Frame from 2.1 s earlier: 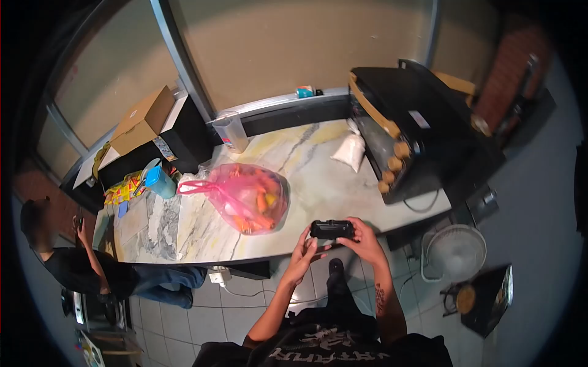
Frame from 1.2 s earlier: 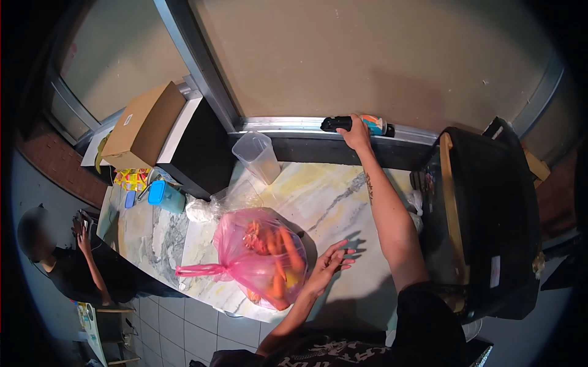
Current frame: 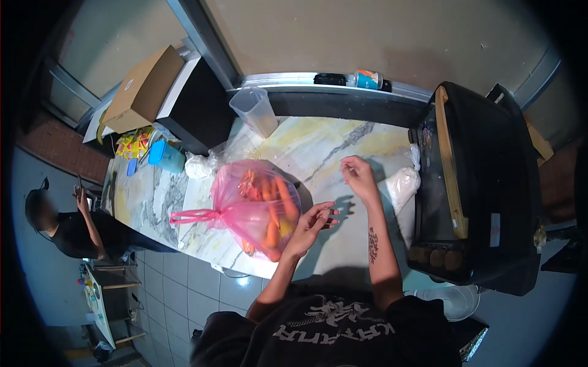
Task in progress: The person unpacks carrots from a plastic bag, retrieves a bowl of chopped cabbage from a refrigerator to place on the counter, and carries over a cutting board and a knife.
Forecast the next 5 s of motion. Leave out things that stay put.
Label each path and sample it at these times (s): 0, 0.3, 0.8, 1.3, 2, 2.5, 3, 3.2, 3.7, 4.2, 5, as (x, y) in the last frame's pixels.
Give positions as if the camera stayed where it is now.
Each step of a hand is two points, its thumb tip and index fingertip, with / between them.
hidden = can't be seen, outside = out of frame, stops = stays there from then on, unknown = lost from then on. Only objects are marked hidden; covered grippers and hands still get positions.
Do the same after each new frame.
pink plastic grocery bag: (256, 208) (256, 208) (265, 206) (307, 204) (307, 207) (304, 205) (309, 207) (309, 207) (303, 206) (311, 212) (290, 225)
left hand: (327, 215)/(333, 206) (266, 234)/(264, 223) (234, 215)/(223, 198) (299, 220)/(305, 203) (294, 203)/(297, 198) (290, 212)/(288, 200) (256, 209)/(254, 196) (278, 225)/(277, 199) (258, 191)/(260, 192) (248, 206)/(240, 197) (198, 252)/(181, 217)
right hand: (342, 168)/(342, 163) (272, 235)/(268, 210) (305, 217)/(301, 213) (341, 200)/(341, 184) (341, 202)/(342, 199) (318, 212)/(329, 191) (373, 217)/(369, 213) (377, 213)/(377, 206) (328, 218)/(334, 197) (350, 264)/(342, 255) (303, 286)/(299, 250)

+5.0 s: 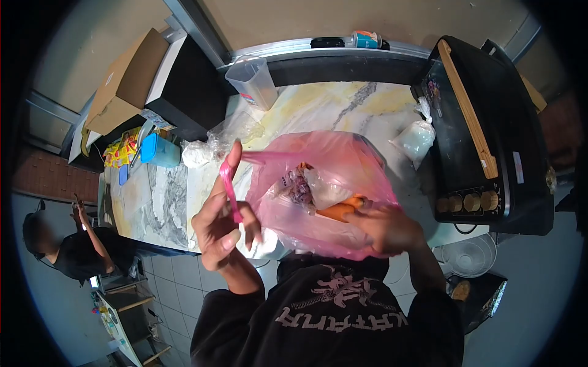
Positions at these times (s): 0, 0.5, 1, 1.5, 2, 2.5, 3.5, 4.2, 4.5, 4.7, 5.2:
pink plastic grocery bag: (320, 191) (313, 190) (323, 195) (339, 193) (336, 204) (334, 208) (330, 218) (309, 237) (321, 246) (328, 249) (330, 241)
clear packet of white granules with a label: (329, 190) (321, 188) (334, 191) (359, 195) (362, 201) (414, 217) hidden (415, 242) stops
clear bag of shallots and chilies: (298, 186) (298, 186) (298, 186) (298, 186) (298, 186) (298, 186) (298, 186) (299, 196) (308, 201) (324, 205) (299, 195)
left hand: (236, 234)/(211, 182) (222, 246)/(237, 168) (248, 242)/(276, 175) (297, 247)/(323, 193) (293, 243)/(318, 198) (291, 243)/(314, 199) (265, 247)/(300, 188) (190, 341)/(224, 230) (212, 336)/(253, 216) (218, 333)/(264, 223) (207, 305)/(247, 206)
right hand: (354, 254)/(342, 214) (334, 205)/(326, 171) (344, 210)/(338, 173) (353, 209)/(349, 179) (356, 216)/(349, 182) (405, 244)/(420, 190) (382, 225)/(365, 218) (290, 214)/(299, 179) (311, 214)/(310, 197) (325, 205)/(321, 189) (306, 200)/(303, 183)

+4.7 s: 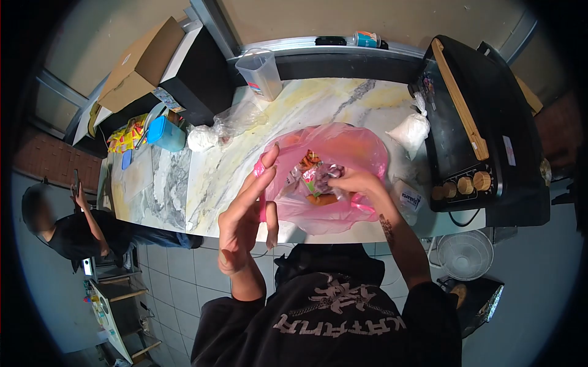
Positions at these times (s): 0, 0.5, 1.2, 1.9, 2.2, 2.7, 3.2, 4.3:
pink plastic grocery bag: (324, 176) (326, 173) (331, 171) (338, 175) (352, 168) (344, 165) (343, 165) (343, 175)
clear bag of shallots and chilies: (322, 174) (299, 168) (311, 183) (313, 177) stops
green and red seasoning sachets: (310, 174) (310, 174) (310, 174) (334, 158) (372, 168) (361, 166) (353, 175) (331, 172)
left hand: (207, 260)/(267, 159) (202, 225)/(253, 143) (219, 206)/(255, 131) (235, 211)/(275, 132) (241, 207)/(281, 128) (225, 194)/(265, 115) (228, 185)/(274, 116) (234, 200)/(283, 129)
right hand: (323, 181)/(319, 167) (305, 180)/(303, 165) (315, 191)/(309, 177) (349, 171)/(348, 164) (378, 165)/(369, 157) (363, 153)/(363, 147) (352, 159)/(343, 157) (330, 175)/(331, 161)

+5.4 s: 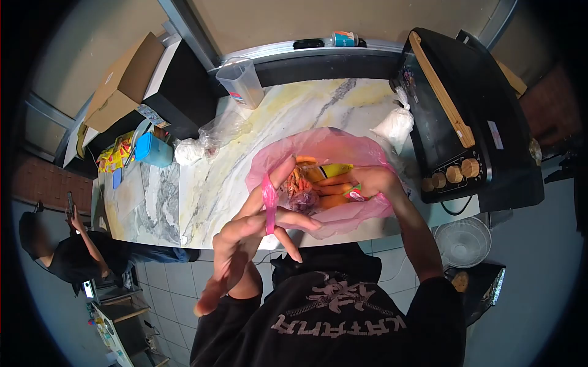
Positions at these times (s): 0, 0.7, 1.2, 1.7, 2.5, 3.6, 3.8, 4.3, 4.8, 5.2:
pink plastic grocery bag: (320, 181) (332, 181) (330, 188) (319, 181) (326, 183) (335, 183) (336, 183) (337, 184) (339, 185) (329, 186)
green and red seasoning sachets: (356, 193) (303, 186) stops
long carrot with a green stub: hidden hidden hidden hidden (432, 143) (450, 171) (443, 174) (406, 177) (357, 234) (314, 205)
left hand: (192, 305)/(248, 207) (184, 292)/(264, 207) (208, 310)/(293, 235) (215, 312)/(311, 236) (237, 285)/(296, 207) (248, 293)/(312, 218) (259, 291)/(313, 224) (316, 245)/(315, 196) (329, 252)/(329, 217) (272, 236)/(263, 196)
right hand: (348, 198)/(339, 189) (337, 161)/(330, 156) (355, 173)/(350, 166) (327, 160)/(324, 150) (474, 144)/(457, 143) (489, 183)/(477, 179) (507, 193)/(486, 184) (470, 182)/(449, 179) (417, 242)/(403, 234) (365, 233)/(353, 218)

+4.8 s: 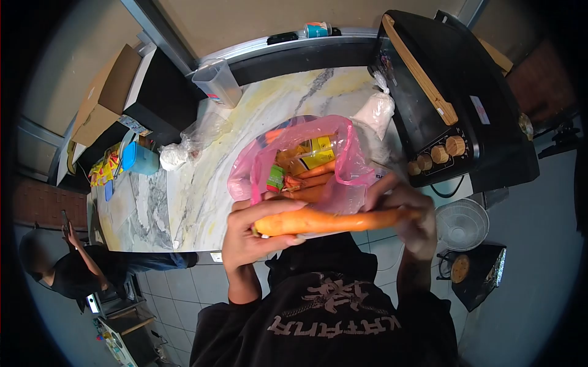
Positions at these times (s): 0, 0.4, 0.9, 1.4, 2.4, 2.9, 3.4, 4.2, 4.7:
pink plastic grocery bag: (305, 172) (303, 174) (312, 179) (307, 174) (307, 173) (308, 171) (308, 172) (293, 177) (298, 178)
long carrot with a green stub: (326, 221) (280, 195) (272, 160) (244, 142) (215, 137) (225, 134) (253, 160) (325, 182) (356, 191)
shorter orange carrot: hidden hidden hidden hidden hidden (332, 158) (387, 161) (388, 178) (368, 195)
left hand: (301, 242)/(297, 205) (238, 228)/(230, 189) (247, 207)/(235, 175) (224, 200)/(232, 173) (201, 183)/(226, 164) (210, 179)/(237, 159) (251, 168)/(270, 161) (342, 211)/(343, 197) (354, 203)/(339, 196)
right hand: (393, 226)/(377, 218) (347, 221)/(332, 206) (370, 210)/(380, 164) (314, 176)/(304, 166) (334, 159)/(325, 149) (344, 165)/(352, 153) (412, 183)/(395, 170) (404, 204)/(377, 192) (362, 205)/(345, 182)

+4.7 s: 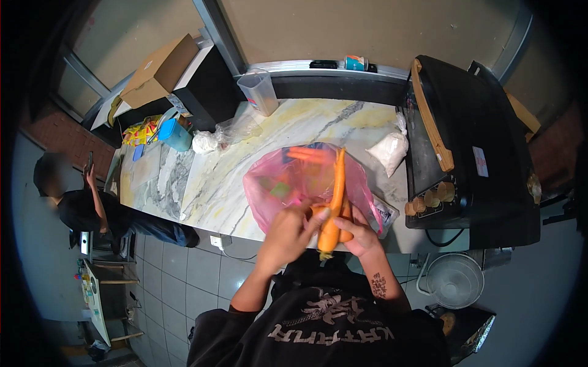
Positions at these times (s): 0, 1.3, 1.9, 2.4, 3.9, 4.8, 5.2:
pink plastic grocery bag: (303, 190) (265, 156) (206, 164) (208, 168) (208, 168) (206, 176) (209, 177)
clear packet of white granules with a label: (384, 216) (384, 216) (384, 216) (384, 216) (380, 205) (166, 157) (230, 183)
green and red seasoning sachets: (279, 191) (268, 151) hidden hidden hidden hidden hidden
long carrot with a green stub: (335, 206) (355, 190) (370, 187) (355, 190) (348, 177) (282, 184) (282, 184)
shorter orange carrot: (346, 213) (369, 183) (382, 184) (369, 186) (354, 183) (293, 192) (293, 192)
left hand: (327, 212)/(321, 206) (142, 66)/(169, 49) (140, 113)/(145, 109) (196, 156)/(201, 145) (353, 202)/(341, 178) (132, 182)/(138, 173) (129, 191)/(153, 175)
right hand: (337, 219)/(331, 198) (360, 201)/(355, 185) (370, 197)/(368, 188) (357, 199)/(353, 189) (377, 206)/(379, 201) (163, 171)/(165, 149) (236, 184)/(226, 169)

